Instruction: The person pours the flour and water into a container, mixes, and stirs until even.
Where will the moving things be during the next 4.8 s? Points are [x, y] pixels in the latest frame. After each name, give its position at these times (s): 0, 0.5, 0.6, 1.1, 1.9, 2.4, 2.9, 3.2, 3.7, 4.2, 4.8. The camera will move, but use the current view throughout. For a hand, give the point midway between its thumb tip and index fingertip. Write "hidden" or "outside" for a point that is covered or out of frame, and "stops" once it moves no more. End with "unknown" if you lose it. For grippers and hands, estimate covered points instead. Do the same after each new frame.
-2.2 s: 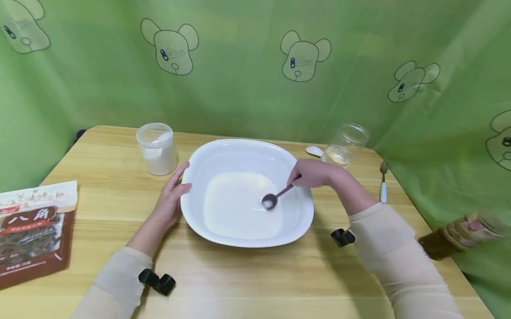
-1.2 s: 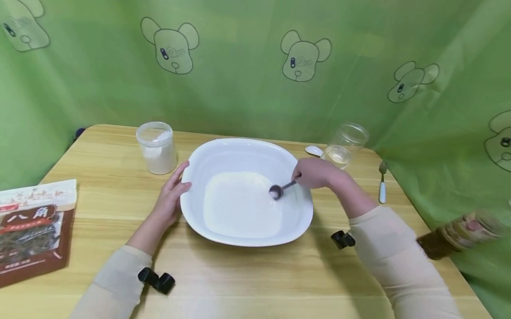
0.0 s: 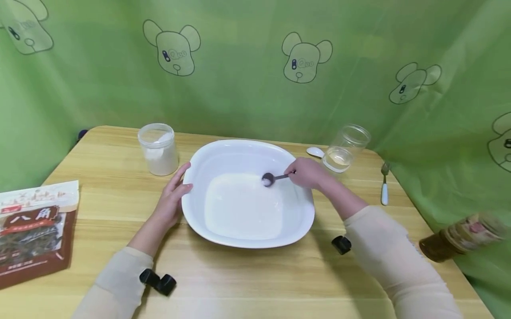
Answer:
dark brown spoon: [279, 177] [269, 216] [252, 216] [241, 174] [283, 210] [250, 216] [236, 181] [268, 175] [285, 198] [233, 213] [274, 175]
right hand: [300, 175] [290, 201] [275, 202] [263, 174] [302, 194] [272, 202] [258, 181] [286, 176] [304, 192] [259, 202] [294, 178]

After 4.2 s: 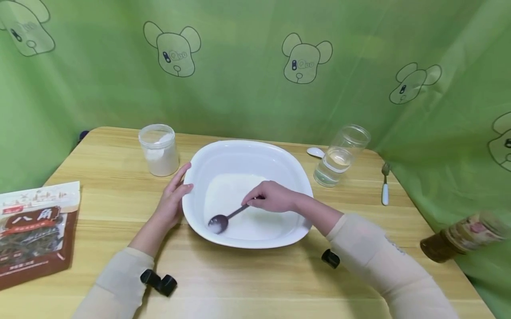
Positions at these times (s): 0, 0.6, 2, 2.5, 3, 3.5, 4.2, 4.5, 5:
dark brown spoon: [233, 214] [274, 176] [278, 184] [266, 222] [284, 181] [240, 184] [287, 189] [269, 172] [232, 200]
right hand: [259, 203] [294, 178] [299, 183] [292, 212] [307, 183] [264, 185] [308, 187] [291, 175] [259, 195]

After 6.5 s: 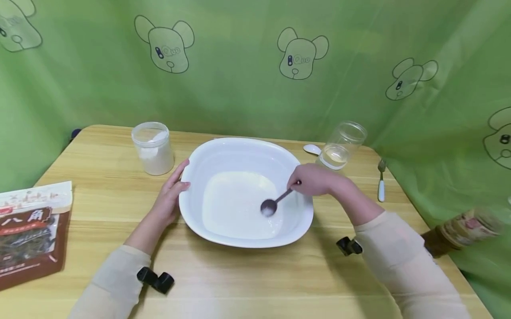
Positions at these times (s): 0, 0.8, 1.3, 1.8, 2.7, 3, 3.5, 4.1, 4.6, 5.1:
dark brown spoon: [280, 198] [256, 218] [252, 186] [256, 183] [263, 177] [234, 187] [270, 199] [236, 192] [264, 178] [238, 211]
right hand: [300, 189] [279, 205] [278, 185] unknown

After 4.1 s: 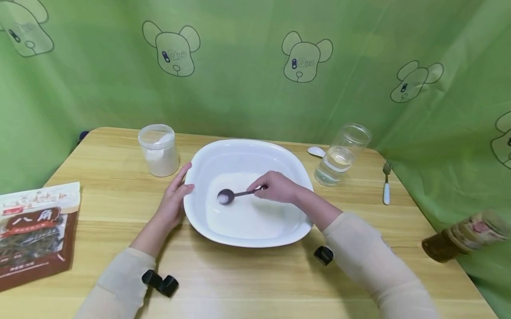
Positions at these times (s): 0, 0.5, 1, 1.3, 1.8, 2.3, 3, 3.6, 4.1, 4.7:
dark brown spoon: [240, 193] [268, 180] [243, 213] [275, 199] [248, 181] [277, 190] [235, 200] [277, 176] [232, 207] [278, 178]
right hand: [266, 192] [288, 179] [269, 204] [296, 191] [271, 180] [297, 186] [261, 196] [295, 173] [258, 200] [296, 175]

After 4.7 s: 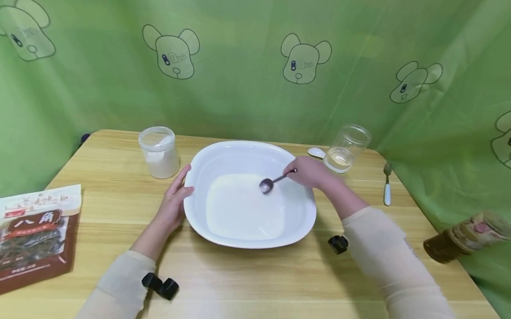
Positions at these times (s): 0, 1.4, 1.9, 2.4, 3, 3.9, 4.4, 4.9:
dark brown spoon: [278, 179] [252, 175] [267, 214] [254, 186] [264, 177] [286, 188] [235, 197] [274, 207]
right hand: [296, 176] [273, 175] [287, 204] [275, 186] [282, 177] [304, 185] [260, 194] [296, 202]

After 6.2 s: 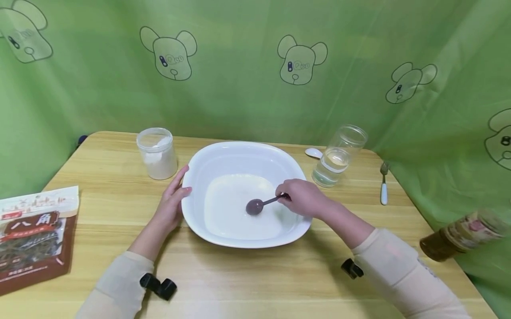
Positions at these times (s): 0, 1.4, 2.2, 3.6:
dark brown spoon: [269, 201] [286, 174] [339, 189] [333, 202]
right hand: [290, 200] [314, 177] [360, 196] [356, 206]

